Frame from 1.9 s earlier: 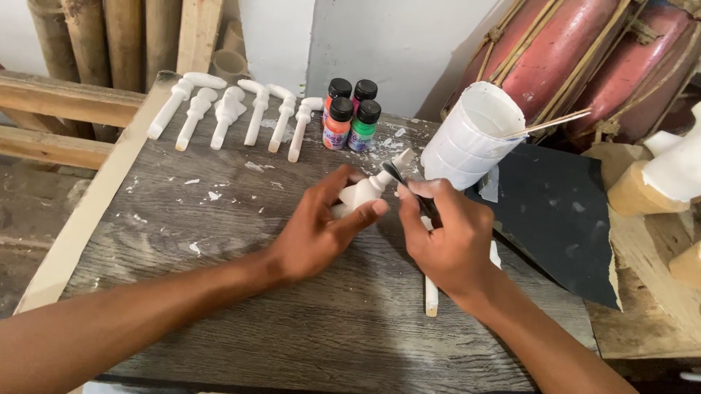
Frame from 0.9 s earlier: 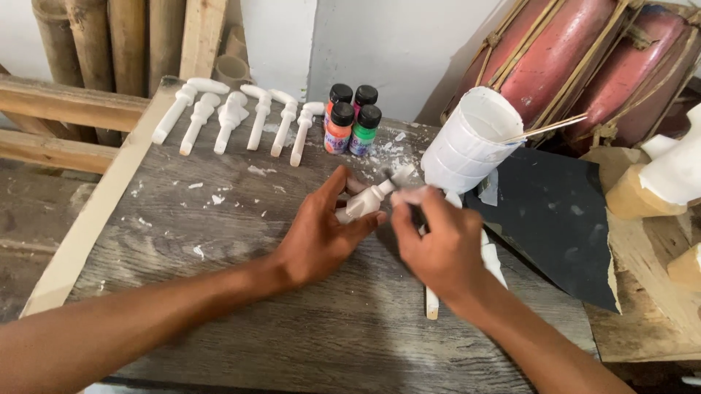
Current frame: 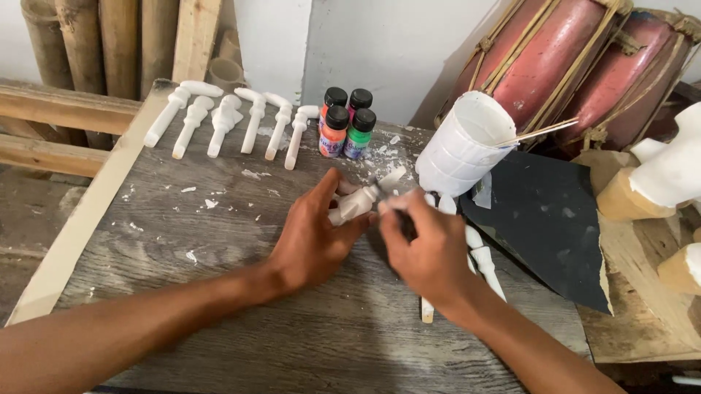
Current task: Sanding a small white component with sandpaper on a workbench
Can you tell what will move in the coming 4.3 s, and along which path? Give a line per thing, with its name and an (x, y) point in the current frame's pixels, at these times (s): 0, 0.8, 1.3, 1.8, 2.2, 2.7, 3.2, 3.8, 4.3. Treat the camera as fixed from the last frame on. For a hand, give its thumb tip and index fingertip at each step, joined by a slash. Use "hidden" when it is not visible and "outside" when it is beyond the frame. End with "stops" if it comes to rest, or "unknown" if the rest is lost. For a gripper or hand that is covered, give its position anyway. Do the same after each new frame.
small folded sandpaper piece: (382, 193) (380, 194) (387, 193) (391, 189) (388, 194) (382, 213) (368, 223) (387, 199) (382, 202)
left hand: (370, 219)/(354, 198) (376, 221)/(357, 200) (374, 221)/(356, 202) (374, 214)/(356, 197) (376, 211)/(363, 197) (380, 225)/(371, 200) (373, 223)/(369, 201) (378, 221)/(375, 205) (367, 226)/(372, 206)
right hand: (382, 210)/(387, 215) (385, 204)/(385, 210) (387, 206)/(388, 211) (396, 202)/(397, 201) (390, 195)/(389, 193) (388, 205)/(386, 207) (377, 210)/(377, 219) (390, 197)/(389, 200) (385, 195)/(384, 203)

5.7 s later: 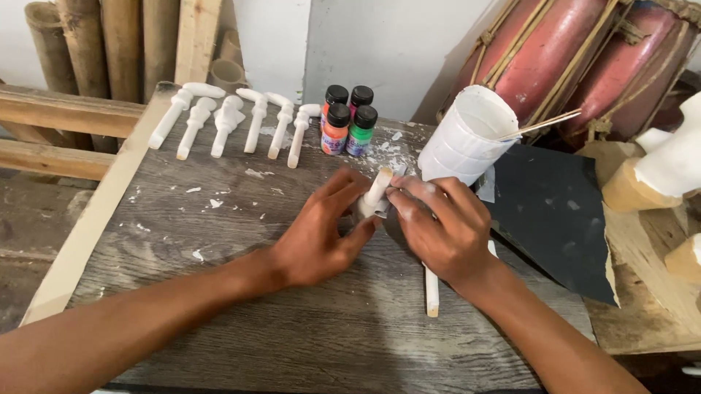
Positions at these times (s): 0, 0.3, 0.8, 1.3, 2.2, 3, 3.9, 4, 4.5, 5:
small folded sandpaper piece: (386, 202) (394, 197) (376, 211) (394, 203) (387, 205) (380, 211) (380, 208) (392, 191) (379, 207) (374, 216)
left hand: (373, 219)/(379, 198) (379, 217)/(379, 181) (371, 217)/(388, 181) (384, 217)/(380, 179) (378, 214)/(378, 189) (373, 214)/(384, 191) (372, 214)/(380, 195) (374, 215)/(382, 197) (371, 213)/(382, 191) (370, 213)/(377, 196)
right hand: (398, 196)/(389, 195) (403, 188)/(393, 194) (390, 206)/(382, 211) (399, 194)/(396, 199) (394, 194)/(397, 203) (391, 205)/(389, 209) (391, 204)/(388, 206) (393, 197)/(390, 198) (389, 197)/(386, 202) (385, 207)/(382, 209)

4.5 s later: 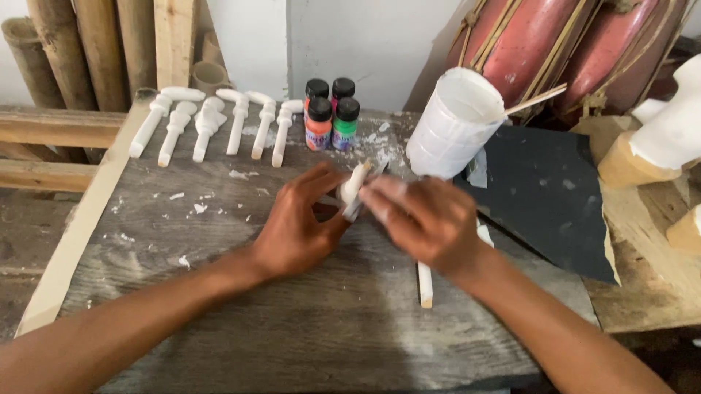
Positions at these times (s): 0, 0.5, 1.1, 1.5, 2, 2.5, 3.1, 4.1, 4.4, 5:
small folded sandpaper piece: (359, 200) (354, 210) (360, 209) (362, 200) (369, 200) (369, 197) (360, 205) (372, 190) (370, 193) (363, 205)
left hand: (355, 207)/(364, 184) (354, 207)/(360, 189) (356, 210)/(366, 189) (355, 211)/(365, 186) (358, 211)/(366, 188) (367, 208)/(363, 186) (370, 217)/(361, 197) (367, 215)/(370, 199) (365, 215)/(370, 199) (360, 213)/(364, 197)

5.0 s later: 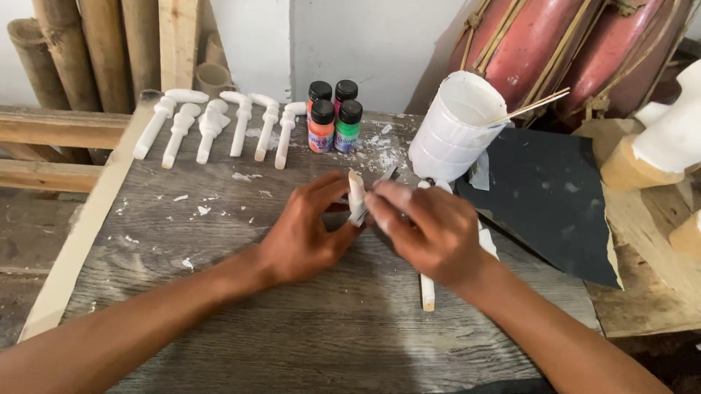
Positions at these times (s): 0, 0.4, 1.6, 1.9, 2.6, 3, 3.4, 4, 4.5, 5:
small folded sandpaper piece: (366, 209) (362, 212) (375, 183) (374, 188) (373, 191) (371, 199) (372, 202) (375, 194) (362, 205) (372, 195)
left hand: (363, 217)/(367, 201) (361, 219)/(366, 208) (358, 212)/(370, 200) (356, 210)/(373, 193) (360, 212)/(372, 196) (363, 218)/(373, 194) (380, 229)/(357, 191) (366, 216)/(367, 191) (369, 218)/(370, 187) (371, 214)/(370, 187)
right hand: (376, 202)/(370, 200) (367, 202)/(367, 207) (380, 183)/(374, 188) (381, 184)/(379, 189) (380, 180)/(379, 188) (374, 190)/(373, 199) (376, 194)/(379, 200) (381, 186)/(376, 192) (380, 190)/(367, 194) (382, 180)/(376, 187)

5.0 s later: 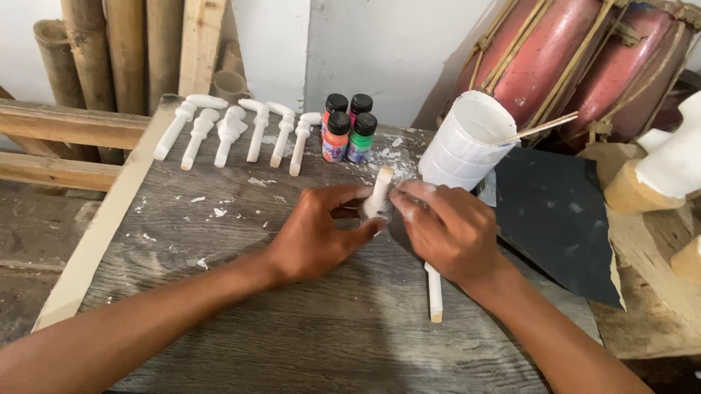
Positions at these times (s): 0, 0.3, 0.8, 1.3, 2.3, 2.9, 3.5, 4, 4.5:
white carved wooden piece: (377, 199) (374, 198) (378, 201) (372, 191) (367, 191) (362, 188) (361, 190) (356, 192) (355, 183)
left hand: (385, 224)/(385, 198) (383, 225)/(384, 197) (383, 225)/(387, 197) (388, 219)/(379, 190) (381, 216)/(365, 179) (367, 200)/(364, 178) (369, 198)/(368, 184) (361, 198)/(363, 190) (351, 195)/(360, 186)
right hand: (400, 192)/(393, 198) (399, 191)/(396, 199) (400, 197)/(389, 202) (402, 199)/(404, 197) (395, 210)/(404, 203) stops

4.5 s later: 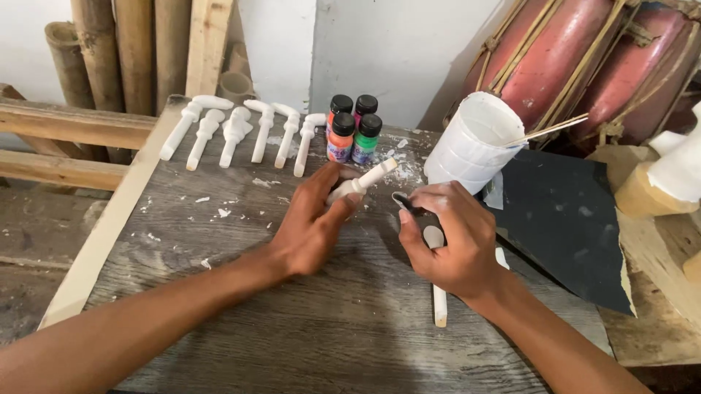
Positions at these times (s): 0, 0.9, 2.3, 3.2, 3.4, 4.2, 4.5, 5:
white carved wooden piece: (358, 184) (376, 200) stops
small folded sandpaper piece: (404, 202) (395, 196) (389, 212) (401, 196) (404, 191) (398, 198) (396, 200) (392, 204)
left hand: (354, 196)/(363, 188) (392, 241)/(364, 197) (385, 226)/(368, 201) (390, 229)/(368, 205) (390, 229)/(370, 202) stops
right hand: (401, 209)/(410, 205) (404, 194)/(395, 201) (383, 213)/(389, 220) (400, 202)/(406, 212) (395, 205)/(401, 216) (400, 204)/(404, 210) (397, 209)/(399, 219) (397, 208)/(400, 218)

